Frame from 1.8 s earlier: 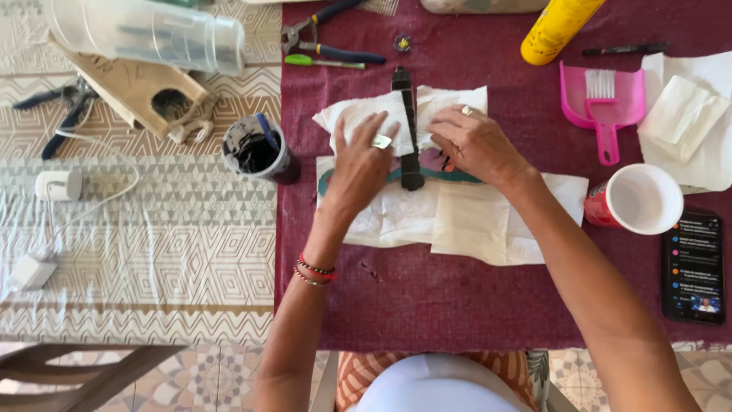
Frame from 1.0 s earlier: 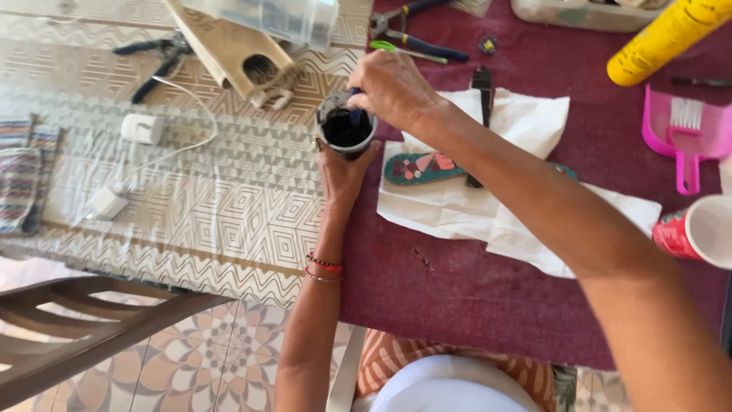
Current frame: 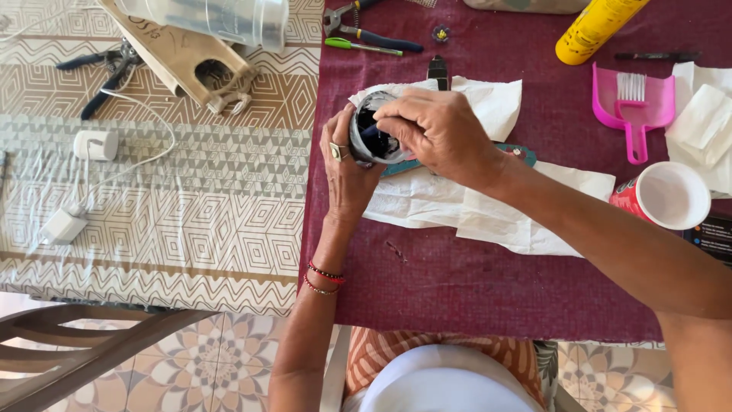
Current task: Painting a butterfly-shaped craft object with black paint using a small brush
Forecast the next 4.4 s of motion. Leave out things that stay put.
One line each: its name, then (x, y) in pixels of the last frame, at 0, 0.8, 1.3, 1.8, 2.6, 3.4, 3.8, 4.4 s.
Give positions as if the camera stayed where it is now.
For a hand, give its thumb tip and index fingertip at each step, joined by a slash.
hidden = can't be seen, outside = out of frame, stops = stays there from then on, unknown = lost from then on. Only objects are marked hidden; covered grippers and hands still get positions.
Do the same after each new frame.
clear plastic cup of black paint: (381, 129) (385, 146) (369, 137) (381, 145) (387, 152) (370, 142) (377, 146) (389, 152)
blue-handled spoon: (375, 128) (397, 161) (408, 138) (389, 139) (403, 156) (398, 143) (402, 149) (398, 155)
left hand: (391, 147)/(350, 108) (370, 145)/(357, 123) (380, 147)/(337, 121) (380, 146)/(351, 123) (366, 149)/(357, 127) (383, 150)/(338, 129) (379, 146)/(348, 127) (370, 153)/(362, 131)
right hand: (375, 117)/(375, 119) (417, 158)/(405, 154) (450, 144)/(438, 138) (422, 149)/(405, 144) (427, 154)/(415, 152) (452, 164)/(442, 157) (439, 168)/(427, 159) (413, 149)/(403, 158)

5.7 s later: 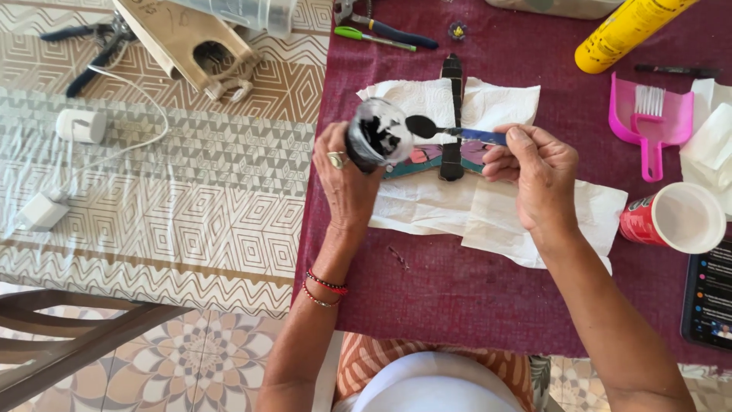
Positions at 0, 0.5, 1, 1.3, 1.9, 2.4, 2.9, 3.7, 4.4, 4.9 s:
clear plastic cup of black paint: (376, 136) (334, 130) (336, 130) (335, 130) (336, 129) (337, 132) (337, 132) (338, 132) (353, 139) (363, 142)
blue-handled spoon: (460, 133) (466, 151) (467, 152) (468, 152) (473, 155) (477, 157) (478, 158) (478, 164) (486, 158) (488, 160)
left hand: (380, 156)/(345, 124) (368, 146)/(302, 131) (370, 145)/(304, 130) (369, 145)/(306, 130) (370, 147)/(305, 130) (369, 149)/(306, 131) (370, 148)/(307, 130) (369, 148)/(307, 130) (380, 152)/(320, 131) (385, 150)/(332, 131)
right hand: (512, 132)/(499, 128) (509, 155)/(496, 152) (509, 159)/(495, 156) (509, 160)/(497, 155) (514, 166)/(502, 159) (515, 172)/(505, 164) (519, 175)/(508, 165) (516, 177)/(504, 168) (528, 174)/(517, 165) (529, 170)/(518, 164)

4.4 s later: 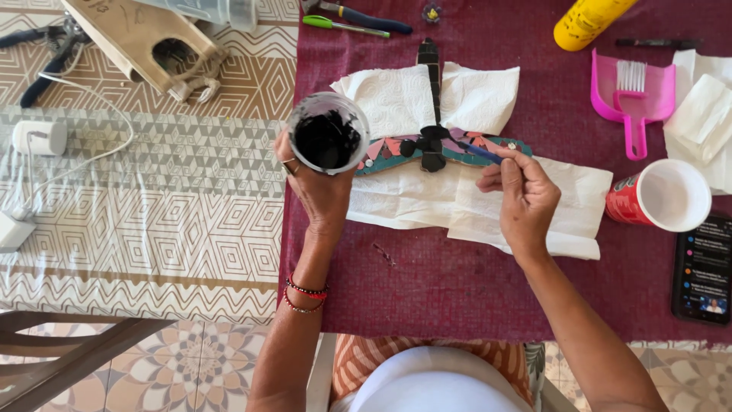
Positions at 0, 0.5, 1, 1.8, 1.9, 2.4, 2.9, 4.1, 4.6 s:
clear plastic cup of black paint: (327, 135) (337, 138) (337, 137) (336, 138) (336, 137) (338, 138) (338, 139) (335, 140) (350, 146)
blue-handled spoon: (467, 147) (468, 149) (476, 158) (470, 162) (465, 164) (465, 164) (477, 161) (479, 157) (487, 143)
left hand: (357, 147)/(291, 130) (361, 145)/(303, 129) (359, 145)/(303, 131) (359, 144)/(301, 129) (360, 142)/(302, 129) (360, 146)/(304, 131) (361, 146)/(302, 130) (359, 146)/(300, 133) (361, 152)/(315, 132)
right hand: (509, 161)/(498, 152) (511, 157)/(499, 151) (507, 177)/(498, 168) (506, 182)/(495, 174) (500, 182)/(488, 174) (497, 183)/(486, 174) (511, 179)/(499, 170) (511, 175)/(499, 165) (522, 168)/(511, 157)

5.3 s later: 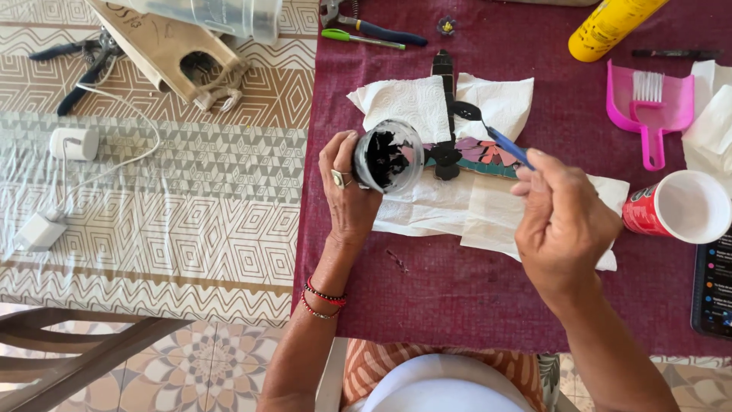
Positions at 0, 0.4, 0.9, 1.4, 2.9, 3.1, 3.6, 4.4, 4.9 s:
clear plastic cup of black paint: (387, 158) (392, 158) (385, 156) (369, 147) (328, 133) stops
blue-handled spoon: (499, 137) (399, 150) (396, 162) (413, 147) (437, 155) (437, 155) (429, 157) (414, 160) (410, 163)
left hand: (372, 160)/(354, 138) (383, 161)/(364, 132) (366, 163)/(358, 132) (358, 160)/(333, 129) (351, 147)/(291, 130) stops
right hand: (540, 174)/(533, 157) (423, 155)/(407, 147) (412, 154)/(401, 161) (459, 142)/(446, 141) (477, 155)/(468, 151) (476, 156)/(467, 152) (467, 159)/(459, 154) (451, 164)/(442, 159) (448, 168)/(438, 162)

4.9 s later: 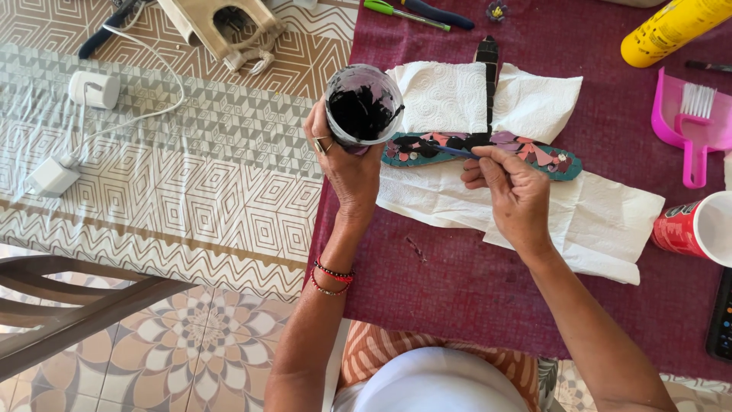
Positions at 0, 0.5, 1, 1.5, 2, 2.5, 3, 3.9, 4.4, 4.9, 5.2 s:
clear plastic cup of black paint: (363, 108) (364, 107) (364, 109) (363, 109) (337, 101) (345, 100) stops
blue-handled spoon: (445, 150) (442, 155) (449, 155) (455, 154) (458, 157) (463, 157) (472, 147) (452, 170) (473, 166) (480, 165) (465, 176)
left hand: (385, 124)/(324, 101) (385, 124)/(325, 101) (384, 126)/(326, 100) (386, 124)/(325, 100) (376, 123)/(311, 109) (375, 133)/(293, 96) (498, 277)/(512, 274) (451, 229)/(455, 220) (448, 226)/(453, 221) stops
right hand: (484, 160)/(474, 153) (479, 165)/(468, 158) (488, 168)/(476, 161) (499, 167)/(486, 161) (499, 170)/(486, 165) (500, 170)/(496, 162) (503, 160)/(510, 156) (471, 190)/(474, 185) (493, 182)/(496, 178) (492, 185)/(493, 178) (475, 200)/(476, 195)

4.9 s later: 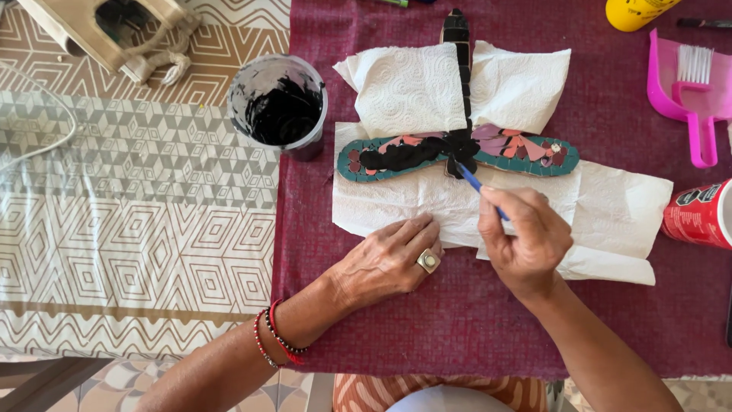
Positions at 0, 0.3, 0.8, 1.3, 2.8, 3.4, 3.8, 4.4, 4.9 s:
blue-handled spoon: (465, 173) (449, 188) (473, 182) (468, 183) (430, 194) (418, 193) (426, 186) (411, 195) (430, 187)
left hand: (433, 250)/(440, 243) (434, 248)/(436, 244) (433, 248)/(438, 243) (434, 248)/(438, 242) (414, 266)/(421, 252) stops
right hand: (484, 197)/(484, 189) (465, 217)/(466, 211) (492, 201)/(491, 195) (488, 201)/(488, 195) (440, 227)/(441, 220) (437, 220)/(434, 205) (448, 212)/(447, 195) (437, 218)/(439, 207) (456, 205)/(458, 193)

